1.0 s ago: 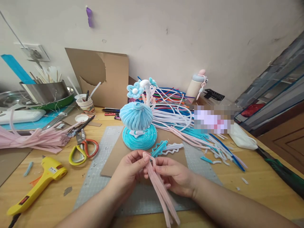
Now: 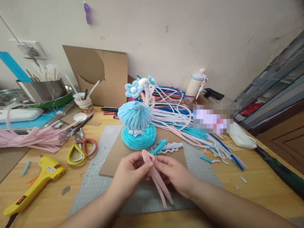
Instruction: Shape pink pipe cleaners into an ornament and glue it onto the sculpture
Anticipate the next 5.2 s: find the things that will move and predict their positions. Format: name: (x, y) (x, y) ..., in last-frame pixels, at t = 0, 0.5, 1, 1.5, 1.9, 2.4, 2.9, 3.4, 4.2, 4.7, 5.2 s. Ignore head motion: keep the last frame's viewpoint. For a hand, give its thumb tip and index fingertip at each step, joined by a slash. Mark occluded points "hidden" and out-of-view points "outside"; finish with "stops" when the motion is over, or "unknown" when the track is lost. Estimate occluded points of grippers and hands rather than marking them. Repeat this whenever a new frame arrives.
pink pipe cleaner bundle: (157, 177) (157, 178) (165, 191) (164, 188) (156, 179) (158, 181) (158, 179) (158, 177) (157, 180) (156, 179) (159, 182)
left hand: (156, 163)/(155, 161) (154, 160)/(152, 155) (153, 158)/(149, 163) (150, 156)/(149, 158) (152, 157)/(148, 161) (154, 161)/(153, 163) (154, 162)/(153, 160) (155, 163)/(154, 164) (156, 165)/(156, 168) (155, 163)/(154, 167) (152, 158)/(151, 162)

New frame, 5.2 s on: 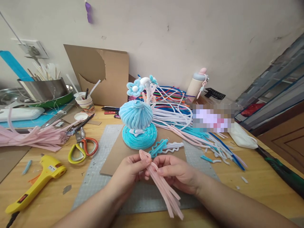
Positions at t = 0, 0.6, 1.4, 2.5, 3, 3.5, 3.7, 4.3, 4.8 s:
pink pipe cleaner bundle: (160, 182) (159, 177) (159, 179) (156, 174) (153, 168) stops
left hand: (153, 158)/(152, 161) (151, 156)/(151, 161) (152, 158)/(151, 162) (149, 154)/(149, 158) (156, 161)/(154, 162) (157, 164)/(155, 165) (157, 163)/(155, 164) (158, 162)/(155, 166) (157, 164)/(154, 167)
right hand: (156, 172)/(152, 171) (156, 165)/(154, 166) (155, 164)/(155, 166) (155, 160)/(152, 166) (154, 159)/(154, 165) (153, 163)/(153, 168) (154, 162)/(153, 167) (154, 164)/(154, 171) (153, 166)/(154, 172)

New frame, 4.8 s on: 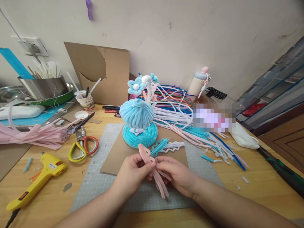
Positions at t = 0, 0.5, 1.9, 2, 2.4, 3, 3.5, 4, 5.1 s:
pink pipe cleaner bundle: (154, 170) (156, 172) (156, 175) (156, 176) (158, 177) (153, 171) (155, 173) (157, 178) (154, 171)
left hand: (158, 163)/(154, 166) (153, 156)/(150, 160) (156, 159)/(150, 166) (157, 160)/(153, 167) (158, 164)/(154, 170) (155, 158)/(149, 168) (154, 158)/(150, 165) (159, 167)/(152, 171) (153, 157)/(149, 164)
right hand: (153, 165)/(154, 171) (156, 163)/(157, 167) (156, 166)/(150, 171) (156, 168)/(149, 174) (158, 172)/(148, 180) (157, 166)/(156, 171) (158, 167)/(160, 172) (158, 174)/(166, 180) (159, 164)/(157, 166)

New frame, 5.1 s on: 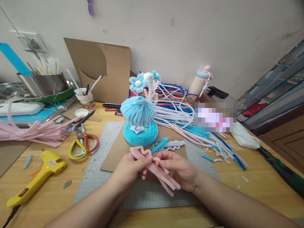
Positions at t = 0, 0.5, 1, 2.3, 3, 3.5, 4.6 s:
pink pipe cleaner bundle: (155, 169) (154, 169) (154, 168) (156, 163) (157, 183) (158, 184) (154, 186)
left hand: (154, 155)/(150, 162) (155, 156)/(151, 165) (155, 157)/(152, 165) (143, 143)/(145, 139) (152, 151)/(151, 157) (155, 156)/(154, 162) (152, 153)/(150, 159)
right hand: (160, 162)/(157, 164) (159, 160)/(158, 161) (158, 156)/(161, 164) (158, 160)/(156, 162) (153, 164)/(155, 166) (156, 163)/(159, 165) (155, 165)/(152, 166)

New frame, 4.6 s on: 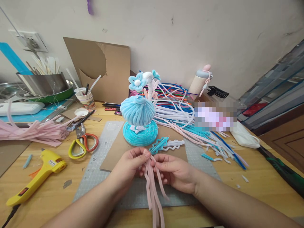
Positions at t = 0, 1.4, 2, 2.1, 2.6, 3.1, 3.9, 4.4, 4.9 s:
pink pipe cleaner bundle: (153, 186) (154, 186) (153, 186) (152, 185) (153, 186) (158, 180) (155, 187) stops
right hand: (155, 164)/(152, 166) (155, 163)/(155, 164) (155, 168)/(156, 165) (154, 168)/(157, 165) (153, 168)/(156, 164) (155, 157)/(156, 160) (154, 157)/(154, 163) (155, 164)/(152, 166) (155, 165)/(152, 165)

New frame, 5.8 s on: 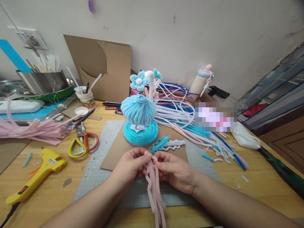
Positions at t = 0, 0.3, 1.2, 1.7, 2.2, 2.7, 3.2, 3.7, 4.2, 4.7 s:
pink pipe cleaner bundle: (155, 186) (154, 186) (153, 186) (154, 187) (152, 180) (154, 186) (154, 181) (155, 181) stops
left hand: (154, 154)/(151, 159) (154, 154)/(150, 159) (155, 154)/(150, 158) (155, 155)/(154, 160) (147, 145)/(150, 151) (155, 156)/(154, 162) (156, 156)/(157, 158) (157, 156)/(156, 160) (157, 156)/(155, 162) (159, 159)/(156, 163)
right hand: (156, 164)/(156, 163) (155, 164)/(154, 163) (156, 158)/(156, 160) (154, 158)/(156, 162) (155, 157)/(158, 160) (154, 157)/(156, 162) (153, 162)/(154, 163) (154, 161)/(150, 170) (155, 162)/(150, 168) (154, 164)/(148, 168)

